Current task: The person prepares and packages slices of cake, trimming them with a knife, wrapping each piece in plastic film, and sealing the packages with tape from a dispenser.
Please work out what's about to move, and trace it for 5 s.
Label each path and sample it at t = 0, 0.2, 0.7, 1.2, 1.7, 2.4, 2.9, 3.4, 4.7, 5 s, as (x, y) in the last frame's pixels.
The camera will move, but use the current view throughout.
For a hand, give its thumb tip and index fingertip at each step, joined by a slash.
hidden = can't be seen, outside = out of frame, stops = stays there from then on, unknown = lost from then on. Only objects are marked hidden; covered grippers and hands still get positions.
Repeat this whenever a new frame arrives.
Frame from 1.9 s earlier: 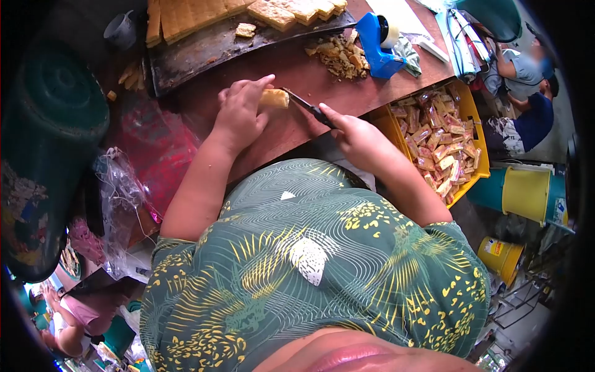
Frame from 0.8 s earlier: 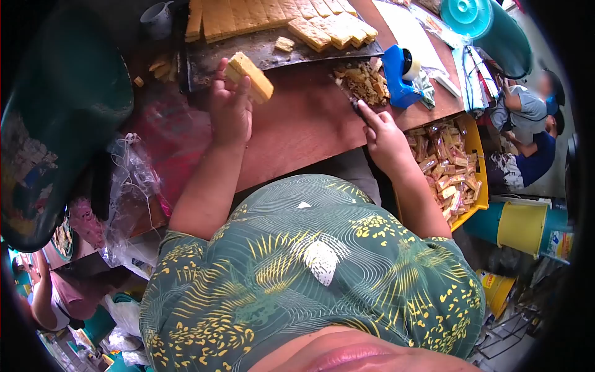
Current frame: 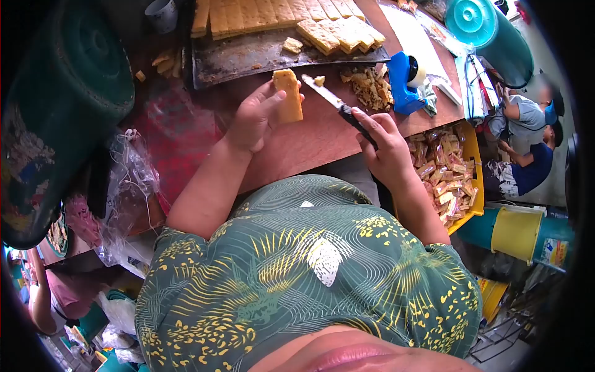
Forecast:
black-handled knife: (338, 104) (332, 110) (338, 107) (342, 111) (373, 99) (431, 99) (417, 89) (416, 112) stops
yellow cake slice: (287, 96) (292, 101) (296, 107) (298, 109) (299, 111) (293, 110) (282, 105) (317, 114) (310, 144) (349, 89)
left hand: (281, 91)/(291, 79) (288, 96)/(300, 85) (294, 102)/(306, 92) (295, 104)/(306, 95) (293, 106)/(302, 95) (285, 104)/(296, 91) (277, 100)/(287, 86) (313, 114)/(317, 91) (219, 125)/(205, 103) (205, 141)/(189, 136)
right hand: (359, 137)/(353, 110) (358, 140)/(345, 115) (359, 138)/(350, 112) (359, 145)/(354, 114) (380, 134)/(383, 109) (428, 110)/(433, 99) (415, 92)/(413, 82) (382, 116)/(398, 90) (308, 159)/(297, 123) (341, 101)/(348, 77)

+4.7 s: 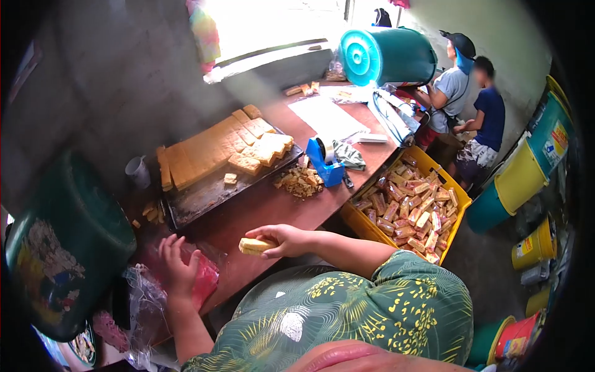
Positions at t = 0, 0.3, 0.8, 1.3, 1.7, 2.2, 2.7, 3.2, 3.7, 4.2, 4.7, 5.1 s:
yellow cake slice: (258, 247) (274, 196) (284, 199) (284, 200) (281, 198) (266, 210) (249, 241) (250, 243) (250, 243) (254, 237) (252, 242) (255, 242)
clear plastic wrapper with red print: hidden hidden hidden (181, 263) (200, 234) (243, 237) (247, 237) (251, 236) (250, 234) (258, 234) (257, 241) (256, 241)
left hand: (196, 253)/(182, 240) (192, 266)/(180, 264) (191, 265)/(181, 268) (182, 260)/(178, 265) (217, 240)/(222, 239) (247, 258)/(227, 239) unknown
right hand: (261, 258)/(246, 236) (274, 208)/(272, 187) (288, 199)/(279, 185) (289, 198)/(280, 191) (284, 197)/(276, 189) (271, 221)/(263, 200) (258, 248)/(242, 229) (287, 262)/(272, 257) (271, 242)/(270, 238) (262, 239)/(259, 231) (265, 242)/(262, 236) (268, 226)/(269, 223)

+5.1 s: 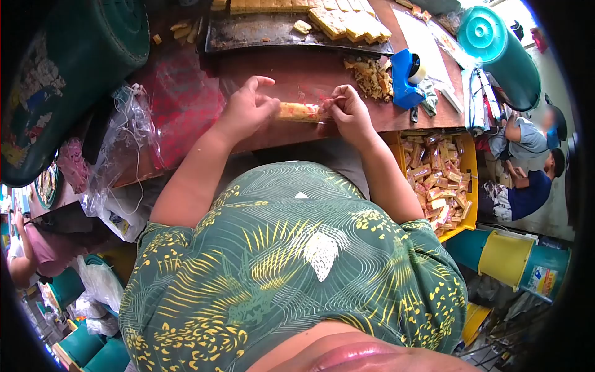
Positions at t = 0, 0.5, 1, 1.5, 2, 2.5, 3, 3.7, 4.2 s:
yellow cake slice: (298, 113) (300, 109) (298, 115) (296, 116) (311, 103) (298, 103) stops
clear plastic wrapper with red print: (301, 113) (302, 109) (300, 115) (298, 115) (314, 105) (300, 105) stops
left hand: (273, 100)/(273, 87) (277, 108)/(276, 101) (267, 119)/(267, 109) (272, 126)/(270, 107) (293, 104)/(305, 84) (298, 104)/(303, 80) (306, 125)/(304, 76) (304, 121)/(303, 81) (297, 113)/(302, 81)
right hand: (324, 103)/(327, 100) (320, 111)/(323, 103) (328, 124)/(326, 118) (320, 133)/(320, 119) (332, 123)/(332, 104) (307, 128)/(307, 121) (312, 116)/(314, 110) (421, 82)/(422, 90) (313, 129)/(318, 124)

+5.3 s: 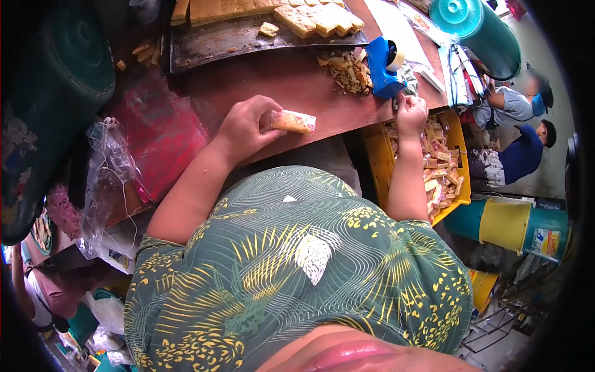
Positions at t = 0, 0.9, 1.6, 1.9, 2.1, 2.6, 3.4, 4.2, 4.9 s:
yellow cake slice: (351, 19) (351, 19) (351, 19) (351, 19) (351, 19) (351, 19) (367, 46) (345, 77) (346, 75)
left hand: (278, 133)/(276, 111) (291, 136)/(290, 118) (288, 59)/(330, 73) (263, 60)/(312, 67) (263, 61)/(315, 64) (276, 87)/(283, 97) (279, 84)/(284, 93) (172, 117)/(160, 121) (287, 99)/(281, 89)
right hand: (399, 93)/(404, 99) (304, 146)/(307, 121) (290, 160)/(279, 132) (300, 130)/(300, 94) (303, 120)/(297, 84) (361, 33)/(359, 6) (378, 58)/(365, 42) (355, 90)/(341, 74) (357, 85)/(342, 70)

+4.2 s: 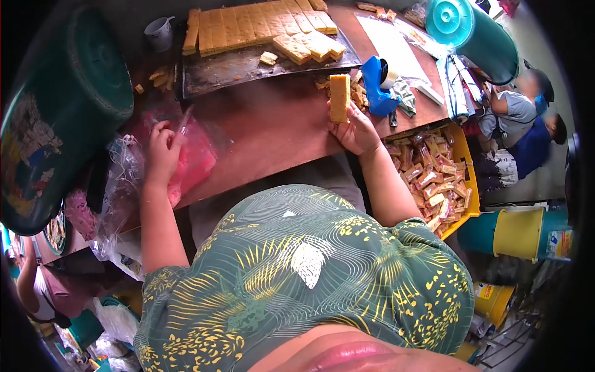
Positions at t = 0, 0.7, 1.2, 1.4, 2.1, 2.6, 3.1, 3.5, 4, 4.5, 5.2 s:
yellow cake slice: (339, 98) (340, 96) (343, 97) (344, 97) (347, 100) (278, 135) (320, 98) (318, 100) stops
left hand: (186, 138)/(175, 141) (285, 121)/(280, 112) (324, 120)/(323, 113) (326, 120)/(323, 115) (285, 94)/(285, 90) (180, 137)/(169, 139) (186, 137)/(177, 142) (189, 132)/(180, 136) (181, 131)/(175, 136) (179, 141)/(179, 146) (180, 141)/(180, 146)
right hand: (350, 108)/(337, 95) (351, 104)/(337, 91) (349, 106)/(338, 91) (351, 106)/(340, 91) (350, 106)/(339, 88) (283, 148)/(273, 117) (318, 111)/(329, 86) (315, 115)/(327, 88) (314, 116)/(326, 89) (313, 116)/(326, 88) (318, 114)/(329, 87)

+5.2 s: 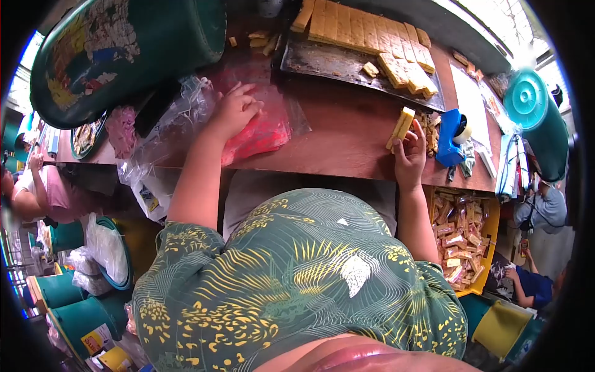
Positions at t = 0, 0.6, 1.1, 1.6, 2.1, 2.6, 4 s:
yellow cake slice: (401, 130) (399, 129) (399, 129) (400, 129) (408, 131) (354, 135) (363, 153)
clear plastic wrapper with red print: hidden hidden (259, 109) (257, 98) (357, 132) (352, 134) (368, 152)
left hand: (259, 106)/(256, 111) (256, 103)/(255, 103) (270, 104)/(259, 101) (249, 76)/(254, 82) (356, 168)/(362, 139) (331, 158)/(324, 118) (362, 151)/(380, 126)
right hand: (394, 139)/(413, 119) (393, 141)/(413, 120) (393, 140)/(412, 120) (394, 139)/(414, 120) (400, 142)/(419, 123) (358, 149)/(365, 119) (369, 156)/(374, 150)

